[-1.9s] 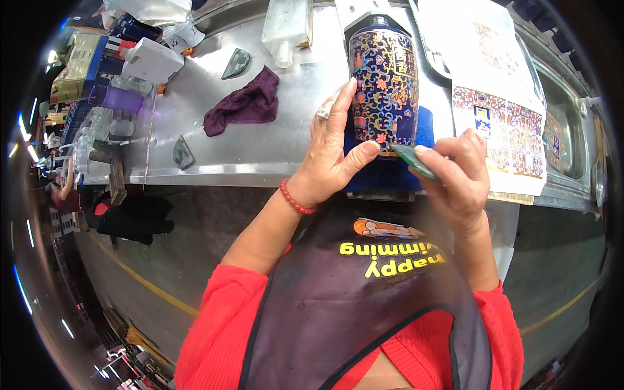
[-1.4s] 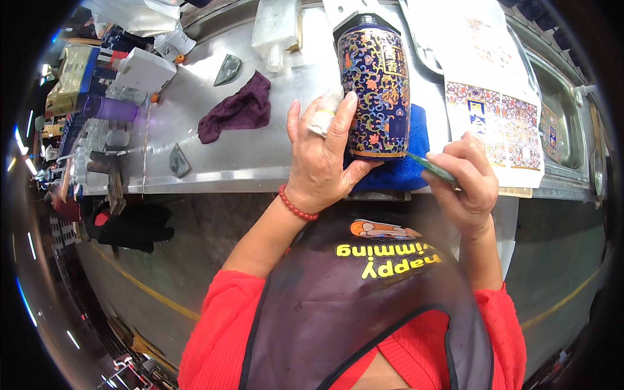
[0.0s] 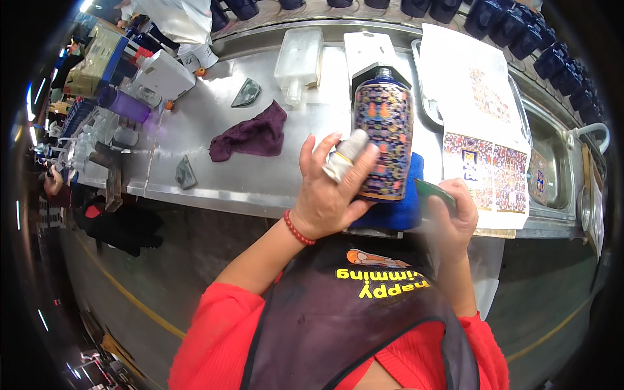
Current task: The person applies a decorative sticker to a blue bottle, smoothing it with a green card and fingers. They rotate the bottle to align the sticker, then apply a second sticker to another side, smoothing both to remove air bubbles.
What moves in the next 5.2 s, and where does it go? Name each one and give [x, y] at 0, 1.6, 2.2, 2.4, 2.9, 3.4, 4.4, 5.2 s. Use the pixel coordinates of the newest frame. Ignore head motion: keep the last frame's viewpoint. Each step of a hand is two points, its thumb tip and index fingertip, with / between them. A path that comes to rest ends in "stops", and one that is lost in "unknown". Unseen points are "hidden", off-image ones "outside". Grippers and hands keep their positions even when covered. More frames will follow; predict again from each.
ornate floral sticker with gold characters: [395, 142] [404, 143] [385, 143] [383, 143] [371, 143] [381, 142] [400, 142] [387, 141]
left hand: [370, 198]/[376, 153] [375, 154]/[357, 107] [366, 114]/[363, 85] [367, 109]/[368, 82] [359, 107]/[363, 85] [360, 113]/[363, 85] [369, 201]/[378, 142] [375, 199]/[373, 135]
right hand: [427, 198]/[432, 191] [397, 201]/[424, 156] [390, 201]/[419, 154] [391, 205]/[420, 158] [391, 200]/[418, 153] [387, 200]/[418, 153] [398, 197]/[427, 154] [399, 200]/[423, 159]

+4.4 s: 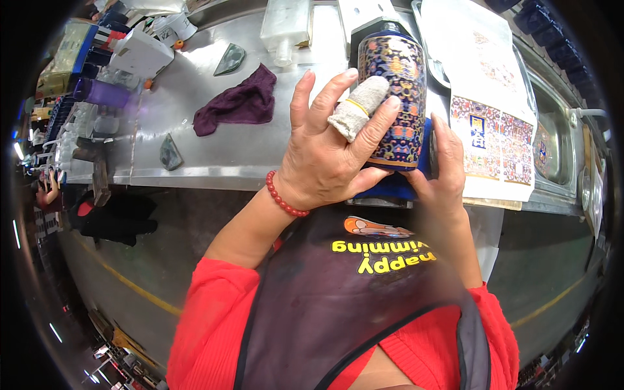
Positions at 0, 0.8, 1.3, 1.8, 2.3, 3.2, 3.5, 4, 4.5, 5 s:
ornate floral sticker with gold characters: [408, 103] [393, 103] [392, 102] [391, 103] [390, 102] [406, 105] [407, 107] [404, 107] [400, 107] [399, 105]
left hand: [375, 168]/[385, 103] [381, 167]/[379, 95] [381, 168]/[376, 92] [381, 168]/[374, 94] [380, 167]/[373, 93] [389, 177]/[383, 99] [362, 69]/[368, 43] [369, 57]/[377, 43] [363, 58]/[362, 50] [379, 56]/[375, 43]
right hand: [404, 164]/[437, 118] [406, 167]/[434, 123] [405, 180]/[401, 167] [404, 181]/[402, 167] [403, 178]/[401, 166] [403, 169]/[421, 136] [404, 167]/[422, 130] [406, 169]/[418, 135] [401, 170]/[410, 139] [449, 115]/[446, 84]

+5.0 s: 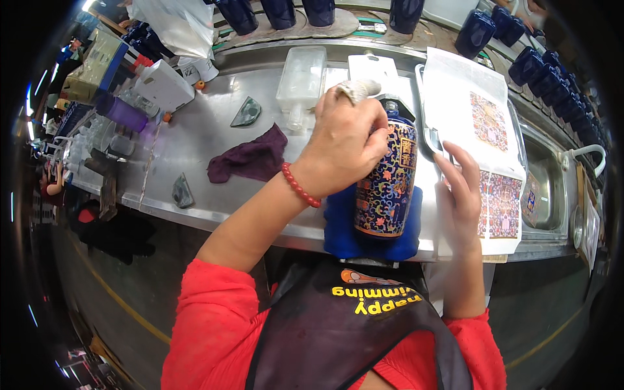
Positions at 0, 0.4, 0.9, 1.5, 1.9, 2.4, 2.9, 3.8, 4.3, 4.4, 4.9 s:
green scraper card: hidden hidden hidden [442, 149] [449, 174] hidden hidden [472, 274] hidden hidden hidden
ornate floral sticker with gold characters: [392, 179] [388, 178] [379, 181] [396, 186] [405, 193] [399, 226] [394, 258] [494, 260] [484, 268] [478, 282] [484, 314]
left hand: [378, 134]/[377, 121] [374, 126]/[371, 120] [386, 133]/[382, 124] [382, 193]/[380, 164] [382, 193]/[382, 174] [372, 226]/[392, 193] [376, 270]/[394, 254] [465, 272]/[481, 225] [473, 267]/[481, 264] [473, 279]/[480, 279] [431, 299]/[446, 291]
right hand: [437, 185]/[436, 159] [428, 138]/[408, 117] [402, 134]/[397, 125] [435, 169]/[433, 167] [439, 187]/[436, 185] [403, 247]/[407, 242] [398, 287]/[401, 280] [480, 249]/[486, 238] [473, 271]/[485, 261] [468, 276]/[477, 266] [477, 312]/[477, 314]

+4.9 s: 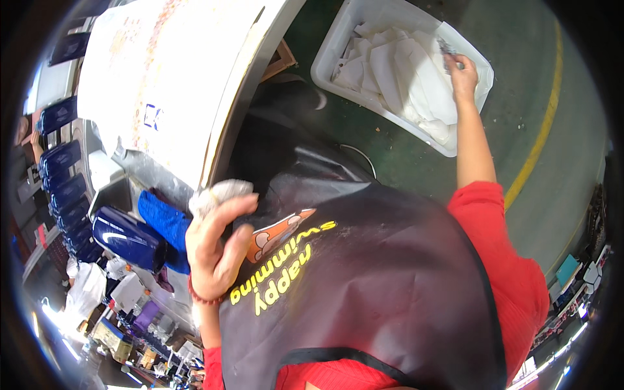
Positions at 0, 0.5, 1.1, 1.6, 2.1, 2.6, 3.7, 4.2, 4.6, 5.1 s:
ornate floral sticker with gold characters: [449, 52] [441, 70] [440, 76] [440, 76] [440, 76] hidden hidden hidden hidden hidden
ornate floral sticker with gold characters: [123, 48] [123, 48] [123, 48] [123, 48] [123, 48] [123, 48] [123, 48] [123, 48] [128, 37] [139, 15]
left hand: [243, 229]/[247, 199] [227, 242]/[232, 193] [201, 232]/[205, 157] [246, 212]/[244, 163] [261, 217]/[256, 165] [272, 252]/[259, 204] [177, 304]/[173, 292] [150, 298]/[155, 283] [158, 290]/[161, 278] [158, 281]/[160, 268]
right hand: [444, 55]/[448, 56] [445, 70]/[451, 66] [477, 71]/[486, 68] [485, 88]/[492, 90] [463, 88]/[465, 83] [410, 112]/[408, 108] outside outside outside outside

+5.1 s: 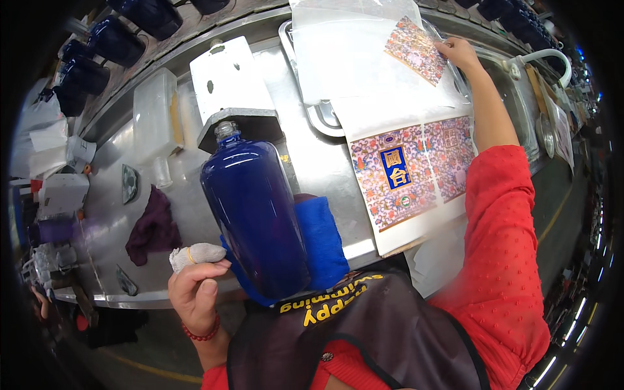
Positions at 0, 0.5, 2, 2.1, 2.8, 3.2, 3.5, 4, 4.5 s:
dark blue bottle: [254, 214] [254, 214] [260, 210] [260, 209] [271, 211] stops
ornate floral sticker with gold characters: [416, 51] [425, 41] [427, 44] [428, 44] [265, 332] [260, 256] [261, 253] [255, 254] [251, 256]
left hand: [212, 283]/[219, 266] [272, 282]/[237, 244] [296, 270]/[239, 238] [296, 270]/[239, 238] [199, 246]/[212, 211] [199, 195]/[206, 192] [219, 181]/[220, 181] [224, 190]/[223, 179] [232, 185]/[230, 197]
right hand: [434, 45]/[444, 45] [447, 13]/[452, 11] [432, 10]/[439, 6] [434, 5]/[441, 1] [310, 226]/[328, 206] [292, 166]/[306, 168] [298, 167]/[305, 169] [303, 174]/[304, 169] [304, 170]/[304, 166]

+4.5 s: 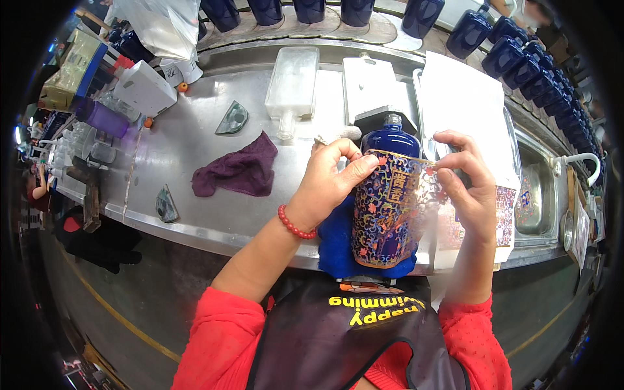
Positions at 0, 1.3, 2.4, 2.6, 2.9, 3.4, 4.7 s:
ornate floral sticker with gold characters: [392, 209] [387, 199] [385, 196] stops
left hand: [373, 160]/[362, 169] [388, 224]/[379, 159] [379, 237]/[373, 146] [378, 238]/[371, 147] [379, 237]/[365, 145] [377, 233]/[359, 137] [359, 245]/[355, 193]
right hand: [437, 169]/[435, 168] [402, 209]/[413, 160] [396, 230]/[415, 156] [395, 232]/[414, 155] [397, 242]/[420, 148] [399, 241]/[421, 144] [399, 258]/[435, 166]

